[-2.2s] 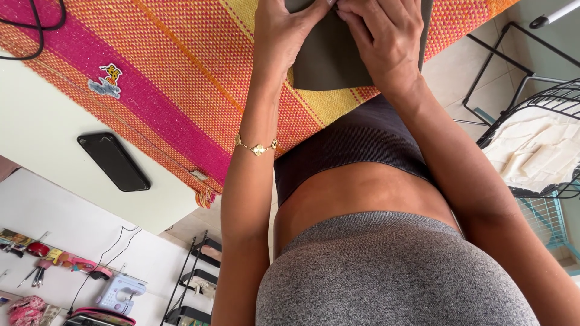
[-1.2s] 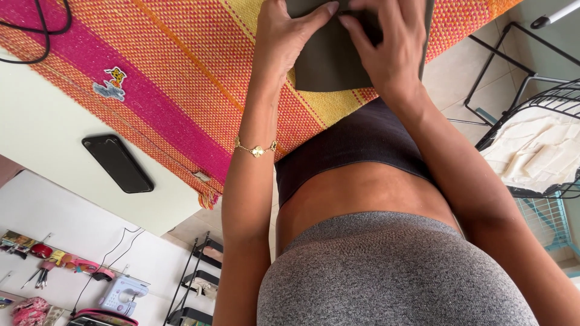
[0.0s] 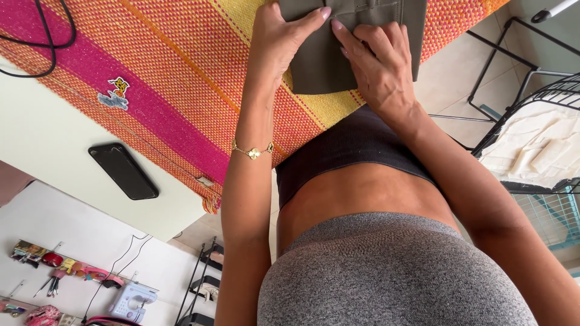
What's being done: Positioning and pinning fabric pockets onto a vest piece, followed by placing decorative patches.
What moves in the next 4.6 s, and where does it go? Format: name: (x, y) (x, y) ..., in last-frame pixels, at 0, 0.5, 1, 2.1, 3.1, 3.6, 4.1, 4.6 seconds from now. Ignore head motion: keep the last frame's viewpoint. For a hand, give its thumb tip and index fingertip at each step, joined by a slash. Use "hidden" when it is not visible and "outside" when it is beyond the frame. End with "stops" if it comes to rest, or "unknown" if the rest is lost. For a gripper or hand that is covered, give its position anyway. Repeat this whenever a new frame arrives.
olive green fabric vest piece: (335, 40) (335, 39) (334, 39) (333, 39) (337, 35) (360, 16) outside outside
small olive fabric pocket: (353, 11) (355, 10) (355, 10) (355, 10) (355, 3) outside outside outside
left hand: (333, 7)/(327, 18) (333, 7)/(319, 22) (333, 7)/(313, 26) (332, 10)/(305, 26) (332, 5)/(314, 24) (331, 13)/(323, 4) (333, 16)/(299, 31) (330, 15)/(318, 3)
right hand: (348, 39)/(337, 20) (348, 38)/(338, 19) (349, 37)/(337, 19) (346, 37)/(336, 17) (350, 30)/(339, 14) outside outside outside/(344, 1)

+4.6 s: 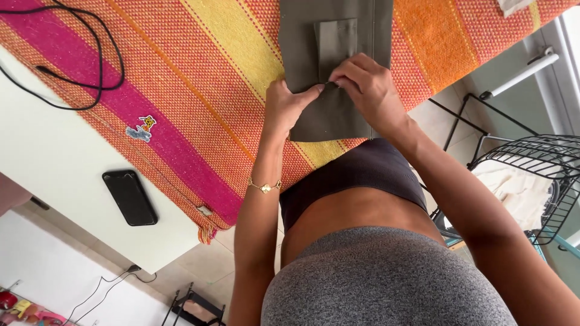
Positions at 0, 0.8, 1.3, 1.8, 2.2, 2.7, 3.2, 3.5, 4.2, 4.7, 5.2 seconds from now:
olive green fabric vest piece: (337, 54) (335, 56) (335, 53) (332, 46) (332, 48) (331, 49) (334, 44) (334, 44) (342, 34) (360, 31) (352, 39)
small olive fabric pocket: (336, 49) (336, 51) (336, 50) (334, 49) (333, 48) (331, 48) (334, 49) (334, 49) (340, 51) (348, 47) (349, 42)
left hand: (323, 87)/(314, 78) (324, 88)/(317, 85) (325, 88)/(316, 92) (332, 85)/(319, 90) (324, 91)/(314, 101) (323, 88)/(316, 85) (329, 108)/(321, 78) (363, 114)/(341, 74) (316, 119)/(303, 126) (298, 63)/(278, 36) (346, 62)/(305, 41)
right hand: (337, 77)/(334, 79) (350, 78)/(340, 80) (341, 76)/(336, 80) (338, 80)/(339, 80) (339, 80)/(342, 81) (341, 74)/(338, 71) (370, 59)/(364, 42) (352, 68)/(348, 38) outside outside (352, 32)/(353, 19)

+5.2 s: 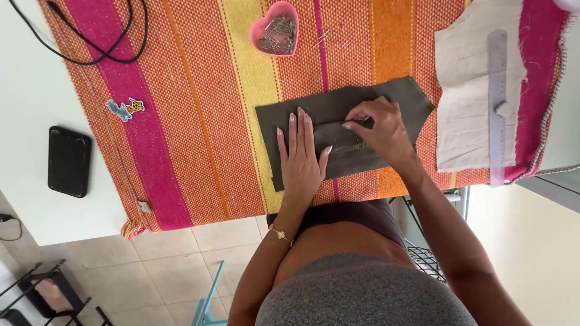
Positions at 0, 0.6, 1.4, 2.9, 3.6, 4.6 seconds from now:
olive green fabric vest piece: (343, 129) (343, 129) (343, 129) (343, 129) (343, 129) (358, 122)
small olive fabric pocket: (335, 138) (335, 138) (335, 138) hidden hidden (357, 130)
left hand: (331, 146)/(309, 116) (350, 159)/(345, 126) (353, 161)/(349, 128) (369, 158)/(357, 117) (354, 152)/(360, 119) (319, 95)/(326, 81)
right hand: (345, 126)/(349, 119) (347, 122)/(352, 117) (352, 139)/(355, 121) (377, 98)/(377, 97) (412, 106)/(414, 107) (363, 133)/(366, 131)

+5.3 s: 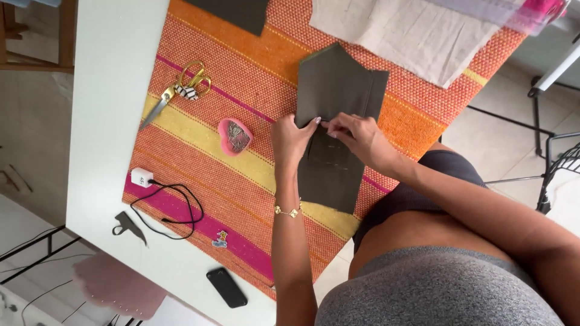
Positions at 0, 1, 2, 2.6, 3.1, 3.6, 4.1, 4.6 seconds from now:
left hand: (318, 123)/(302, 127) (319, 120)/(313, 132) (326, 123)/(320, 126) (326, 124)/(319, 124) (331, 124)/(320, 119) (332, 122)/(321, 110) stops
right hand: (329, 133)/(329, 129) (336, 127)/(333, 122) (337, 127)/(335, 121) (337, 129)/(337, 121) (340, 126)/(345, 123) (340, 127)/(343, 119) stops

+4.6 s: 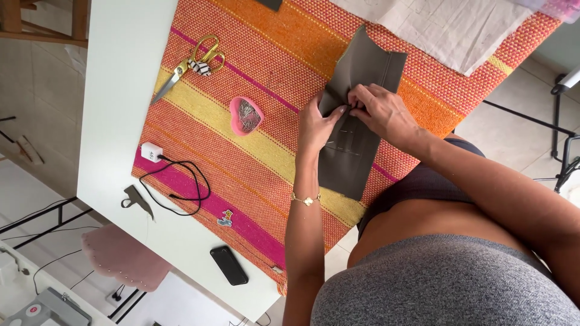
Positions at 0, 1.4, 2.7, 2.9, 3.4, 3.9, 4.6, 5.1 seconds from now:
olive green fabric vest piece: (357, 116) (345, 113) (340, 94) (344, 89) (341, 95) stops
small olive fabric pocket: (344, 131) (336, 112) stops
left hand: (345, 106)/(331, 96) (333, 116)/(326, 97) (315, 110)/(306, 115) (314, 107)/(309, 115) (351, 101)/(340, 87) (380, 101)/(360, 76) (318, 110)/(307, 85) (295, 112)/(279, 97)
right hand: (352, 115)/(353, 104) (372, 90)/(371, 79) (319, 103)/(309, 72) (318, 111)/(314, 72) (321, 69)/(313, 55) (265, 86)/(258, 78) (271, 61)/(266, 49) (375, 79)/(376, 75)

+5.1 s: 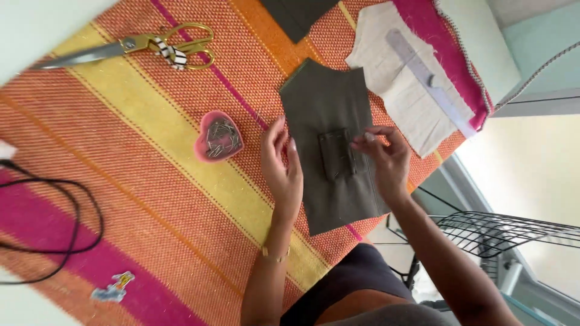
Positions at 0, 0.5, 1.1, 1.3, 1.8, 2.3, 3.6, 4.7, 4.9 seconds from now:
left hand: (290, 144)/(278, 123) (317, 165)/(305, 175) (323, 165)/(302, 156) (326, 171)/(308, 160) (332, 165)/(320, 163) (329, 164)/(318, 160) (339, 178)/(322, 173) (317, 188)/(313, 201) (315, 179)/(308, 194)
right hand: (371, 135)/(369, 132) (348, 153)/(347, 149) (342, 151)/(343, 152) (336, 154)/(339, 155) (338, 150)/(338, 149) (343, 147)/(341, 152) (349, 148)/(343, 144) (372, 158)/(388, 153) (368, 164)/(384, 169)

